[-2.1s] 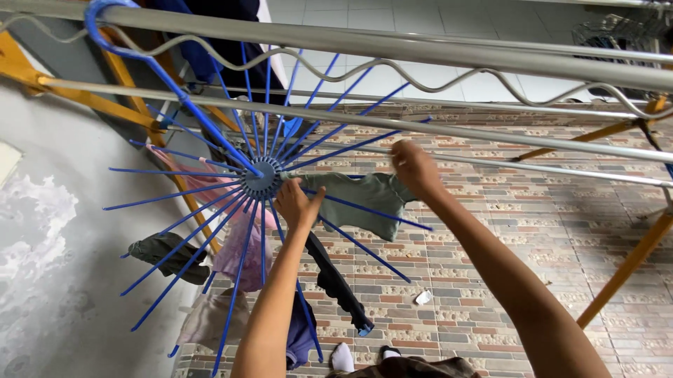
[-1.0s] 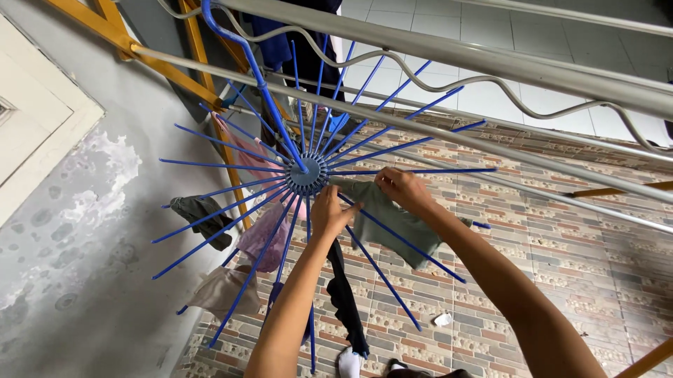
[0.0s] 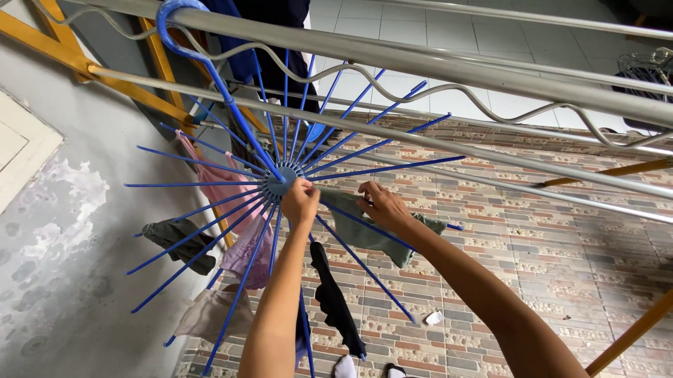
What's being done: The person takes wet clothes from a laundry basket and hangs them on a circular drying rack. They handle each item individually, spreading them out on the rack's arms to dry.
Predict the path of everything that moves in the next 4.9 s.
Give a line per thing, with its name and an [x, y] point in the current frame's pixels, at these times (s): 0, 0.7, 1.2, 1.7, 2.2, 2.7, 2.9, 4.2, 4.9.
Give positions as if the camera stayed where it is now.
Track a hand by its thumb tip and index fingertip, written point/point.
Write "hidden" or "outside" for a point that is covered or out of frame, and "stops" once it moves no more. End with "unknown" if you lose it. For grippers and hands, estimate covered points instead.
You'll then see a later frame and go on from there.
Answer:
small olive green shirt: [376, 223] [392, 225] [410, 220] [405, 214] [398, 215] [398, 219] [398, 219] hidden hidden
blue circular spoke drying hanger: [282, 182] [292, 182] [298, 183] [292, 178] [290, 178] [301, 190] [301, 190] hidden hidden
left hand: [315, 189]/[311, 188] [356, 196]/[361, 190] [395, 196]/[399, 192] [382, 194]/[379, 181] [379, 205]/[373, 184] [540, 251]/[542, 224] outside outside outside
right hand: [360, 204]/[362, 193] [411, 203]/[414, 199] [459, 211]/[463, 204] [454, 226]/[464, 210] [438, 228]/[449, 219] [599, 316]/[601, 312] outside outside outside

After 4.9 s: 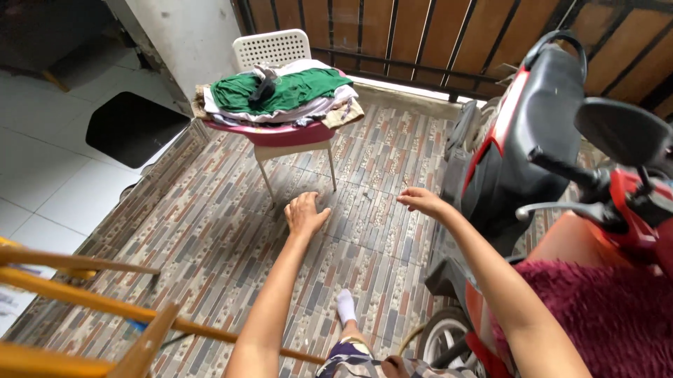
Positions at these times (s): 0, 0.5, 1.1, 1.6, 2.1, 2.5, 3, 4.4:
white frilly sock: [267, 73] [267, 73] [267, 73] [267, 73] [267, 73] [271, 70] [259, 17] [221, 84]
left hand: [327, 211]/[316, 196] [280, 127]/[270, 118] [250, 88]/[240, 84] [252, 72]/[244, 71] [243, 59]/[237, 58] [238, 62]/[234, 62] [239, 57]/[235, 56] [212, 96]/[214, 99]
right hand: [398, 200]/[397, 198] [340, 112]/[340, 112] [293, 76]/[293, 77] [285, 68]/[286, 70] [272, 58]/[273, 61] [266, 64]/[269, 65] outside [223, 38]/[223, 39]

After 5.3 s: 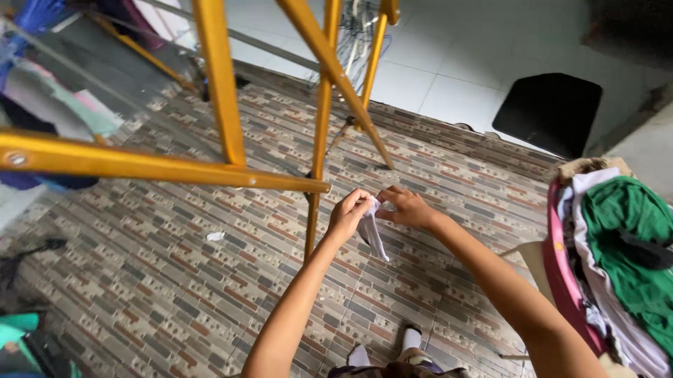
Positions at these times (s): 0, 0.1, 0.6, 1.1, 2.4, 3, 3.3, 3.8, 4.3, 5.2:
white frilly sock: [373, 227] [356, 229] [306, 236] [217, 272] outside outside outside outside [47, 56] [90, 66]
left hand: [371, 203]/[372, 202] [351, 209]/[351, 206] [295, 245]/[292, 242] [186, 280]/[185, 280] outside outside outside outside outside [14, 39]/[18, 35]
right hand: [377, 216]/[380, 204] [358, 220]/[361, 210] [297, 237]/[297, 230] [193, 272]/[190, 272] outside outside outside outside outside/[13, 49] [51, 47]/[55, 48]

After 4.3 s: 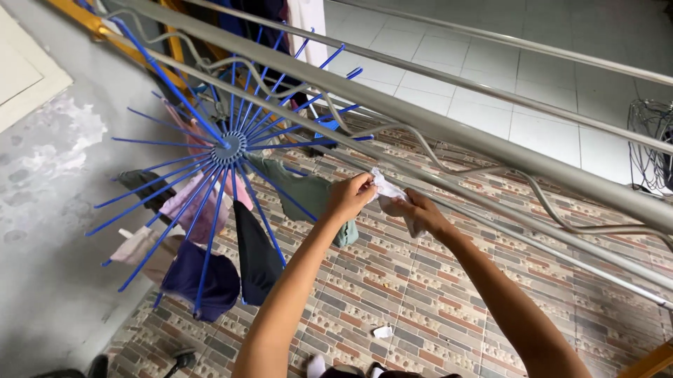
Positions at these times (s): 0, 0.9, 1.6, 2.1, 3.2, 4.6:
white frilly sock: [395, 200] [390, 190] [361, 176] [340, 167] [344, 170] [336, 174]
blue circular spoke drying hanger: [229, 147] [224, 147] [219, 146] [217, 146] [219, 144] [202, 140]
left hand: [376, 189]/[375, 188] [345, 176]/[347, 169] [346, 169]/[339, 169] [309, 157]/[303, 158] [323, 175]/[314, 170] [301, 172]/[294, 172]
right hand: [394, 203]/[394, 206] [394, 185]/[394, 183] [358, 178]/[362, 170] [361, 158]/[372, 153] [358, 159]/[367, 158] [355, 170]/[368, 162]

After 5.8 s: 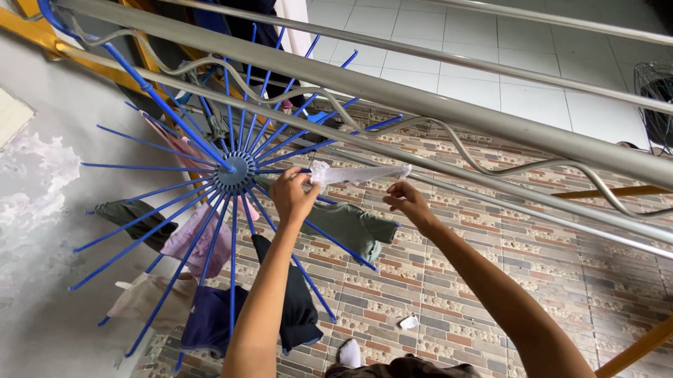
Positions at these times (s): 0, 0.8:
blue circular spoke drying hanger: [233, 171] [291, 191]
left hand: [317, 186]/[310, 182] [521, 229]/[516, 220]
right hand: [384, 199]/[388, 190] [584, 269]/[582, 269]

